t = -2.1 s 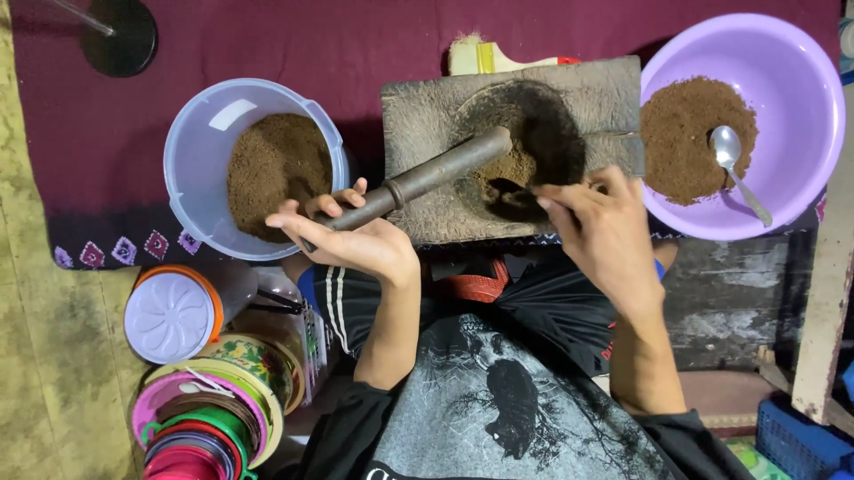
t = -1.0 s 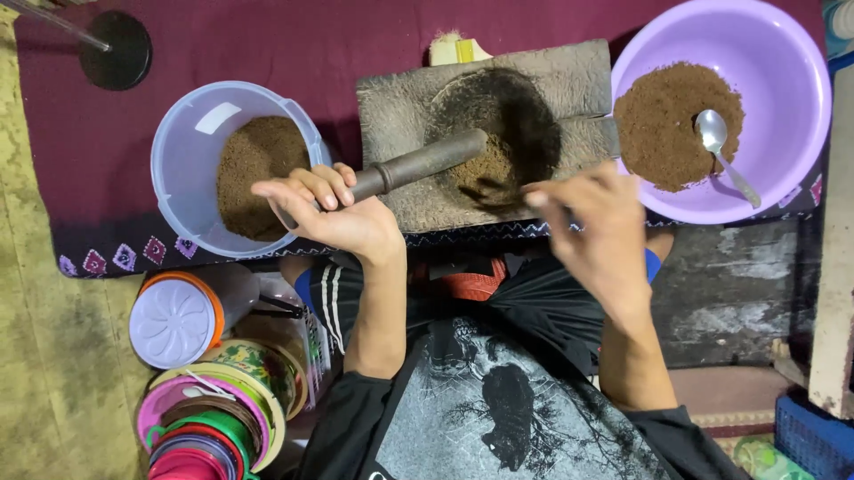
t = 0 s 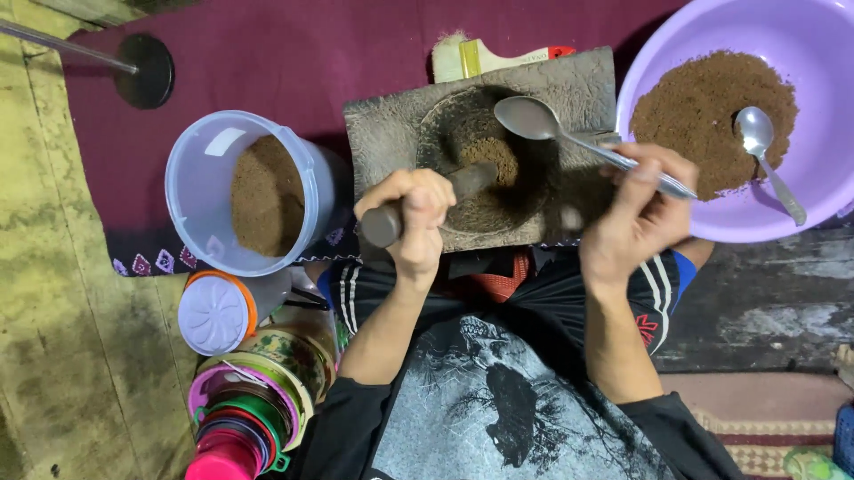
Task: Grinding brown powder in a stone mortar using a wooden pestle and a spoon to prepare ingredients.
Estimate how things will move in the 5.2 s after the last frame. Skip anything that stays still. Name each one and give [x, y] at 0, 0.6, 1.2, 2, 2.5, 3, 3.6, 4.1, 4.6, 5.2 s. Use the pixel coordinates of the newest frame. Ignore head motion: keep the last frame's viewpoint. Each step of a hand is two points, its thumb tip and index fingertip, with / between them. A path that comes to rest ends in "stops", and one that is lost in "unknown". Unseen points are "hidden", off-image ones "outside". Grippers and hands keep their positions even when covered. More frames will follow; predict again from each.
dark wooden pestle: [434, 197] [446, 194] [435, 217] [452, 209] [448, 217] [467, 217] [459, 212] [443, 210] [446, 202] [438, 219]
dull metal spoon: [587, 145] [586, 142] [588, 144] [592, 145] [583, 157] [586, 157] [588, 156] [590, 163] [586, 157] [582, 158]
left hand: [425, 191]/[428, 219] [513, 184]/[468, 204] [482, 280]/[447, 276] [469, 261]/[447, 268] [463, 211]/[452, 242] [534, 200]/[489, 228] [512, 207]/[473, 227] [472, 197]/[446, 231] [468, 171]/[456, 214] [487, 232]/[453, 251]
right hand: [650, 164]/[629, 155] [632, 157]/[607, 150] [637, 161]/[609, 153] [646, 161]/[611, 151] [632, 162]/[605, 154] [634, 160]/[603, 153] [638, 170]/[608, 162] [642, 176]/[612, 166] [643, 166]/[610, 161] [637, 168]/[606, 161]

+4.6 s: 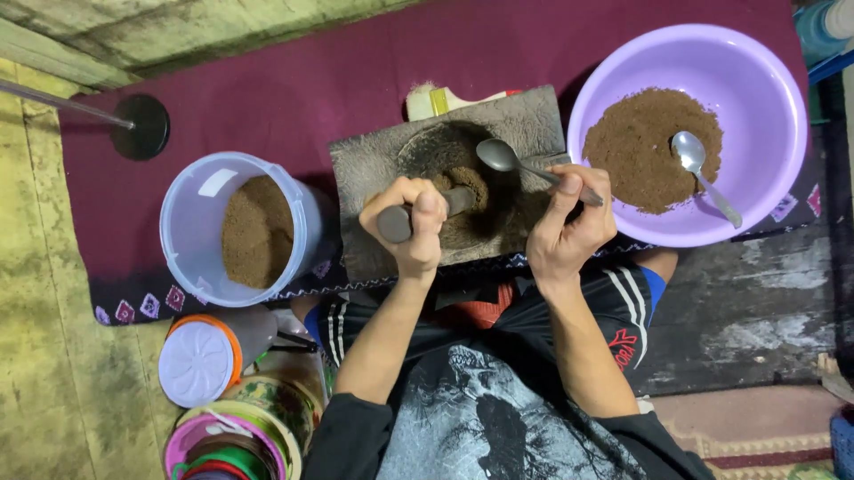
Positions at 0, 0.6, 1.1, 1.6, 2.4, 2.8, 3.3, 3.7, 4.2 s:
dark wooden pestle: [422, 213] [415, 225] [417, 220] [432, 224] [431, 219] [422, 219] [434, 228] [419, 234] [433, 228]
left hand: [438, 184]/[431, 225] [456, 230]/[430, 255] [439, 208]/[428, 238] [468, 215]/[445, 246] [474, 210]/[446, 241] [454, 213]/[427, 247] [450, 205]/[435, 247] [458, 217]/[423, 255] [477, 203]/[445, 240]

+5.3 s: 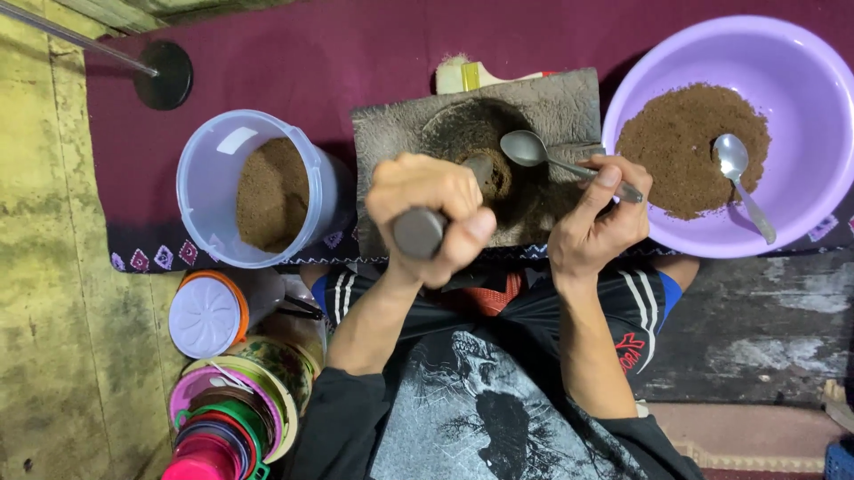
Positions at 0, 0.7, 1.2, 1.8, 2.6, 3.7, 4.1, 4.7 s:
dark wooden pestle: [440, 209] [451, 210] [440, 193] [424, 191] [427, 196] [433, 199] [429, 194] [423, 202]
left hand: [496, 205]/[460, 241] [503, 195]/[471, 227] [480, 169]/[452, 206] [450, 176]/[438, 212] [465, 181]/[436, 216] [454, 180]/[439, 213] [423, 201]/[425, 233] [452, 231]/[423, 258]

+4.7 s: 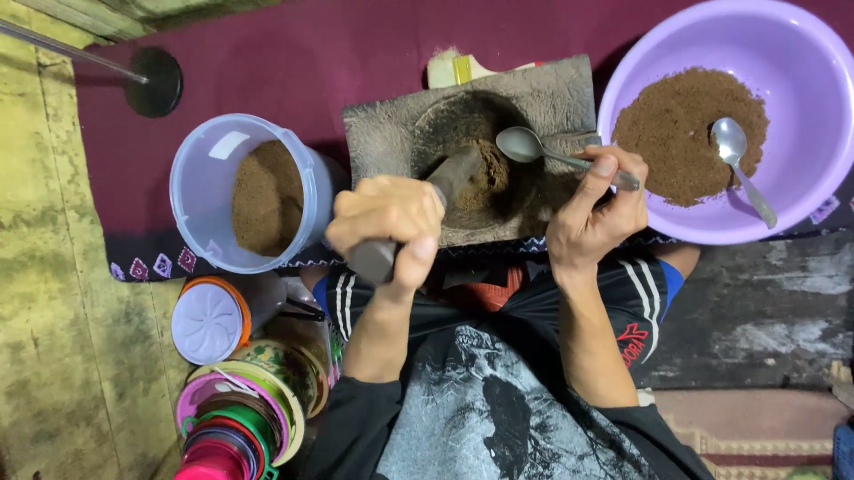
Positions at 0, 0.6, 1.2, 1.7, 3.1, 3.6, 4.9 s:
dark wooden pestle: [422, 205] [437, 215] [459, 202] [418, 216] [422, 209] [432, 202] [447, 205]
left hand: [452, 233]/[424, 260] [480, 196]/[456, 223] [472, 181]/[463, 226] [397, 244]/[412, 266] [435, 221]/[415, 251] [452, 175]/[426, 217] [444, 184]/[440, 220]

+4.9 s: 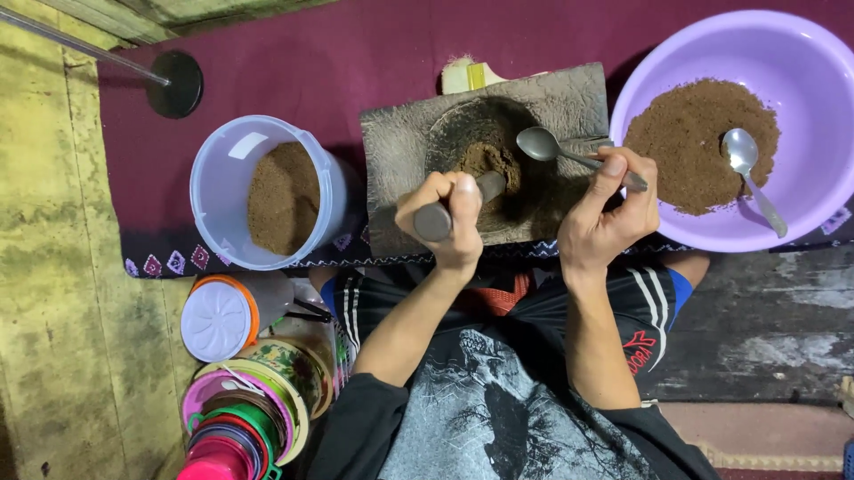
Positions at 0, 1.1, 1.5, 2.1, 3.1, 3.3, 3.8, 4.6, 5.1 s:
dark wooden pestle: [459, 204] [397, 184] [414, 199] [383, 200] [390, 183] [390, 188] [396, 204] [397, 197] [399, 218]
dull metal spoon: [579, 159] [496, 185] [502, 125] [483, 176] [476, 150] [476, 150] [476, 150] [495, 168] [514, 179]
rectangular stone mortar: [486, 160] [486, 160] [486, 160] [486, 160] [480, 157] [487, 182] stops
left hand: [456, 183]/[452, 219] [381, 179]/[382, 219] [409, 190]/[404, 223] [368, 211]/[370, 246] [372, 227]/[367, 158] [359, 227]/[388, 173] [362, 243]/[394, 211] [374, 217]/[381, 211] [334, 252]/[376, 273]
right hand: [623, 155]/[601, 152] [517, 196]/[515, 197] [524, 143]/[527, 128] [507, 192]/[506, 195] [591, 191]/[604, 115] [575, 218]/[614, 153] [568, 201]/[602, 144] [549, 208]/[544, 187] [559, 199]/[552, 200]

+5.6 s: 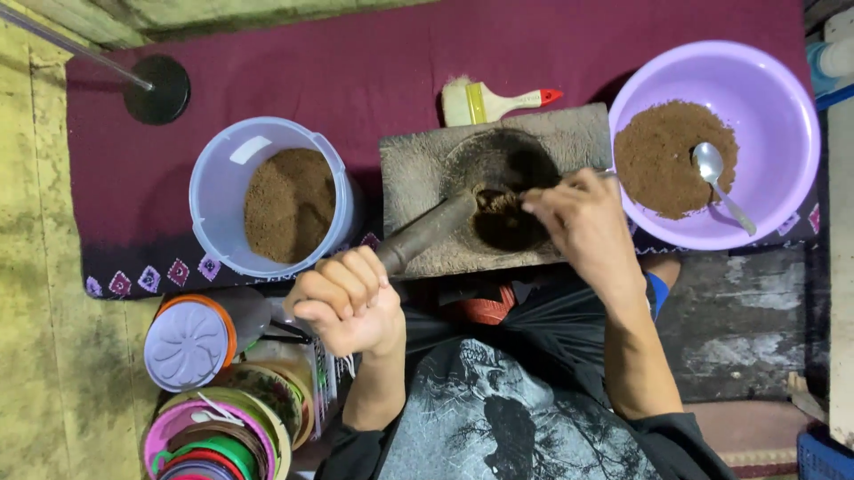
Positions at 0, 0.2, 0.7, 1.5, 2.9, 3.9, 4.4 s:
dark wooden pestle: [398, 251] [378, 256] [390, 230] [391, 214] [482, 200] [516, 211] [512, 220]
dull metal spoon: [523, 199] [539, 194] [503, 211] [517, 186] [610, 138] [650, 152] [647, 152]
left hand: [293, 306]/[347, 317] [275, 315]/[333, 324] [321, 260]/[337, 291] [336, 252]/[334, 278] [488, 205]/[482, 235] [542, 234]/[513, 271] [520, 229]/[504, 266]
right hand: [529, 194]/[535, 205] [553, 207]/[551, 206] [530, 229]/[523, 227] [544, 220]/[539, 216] [649, 183]/[634, 175] [664, 193]/[638, 186] [666, 193]/[636, 189]

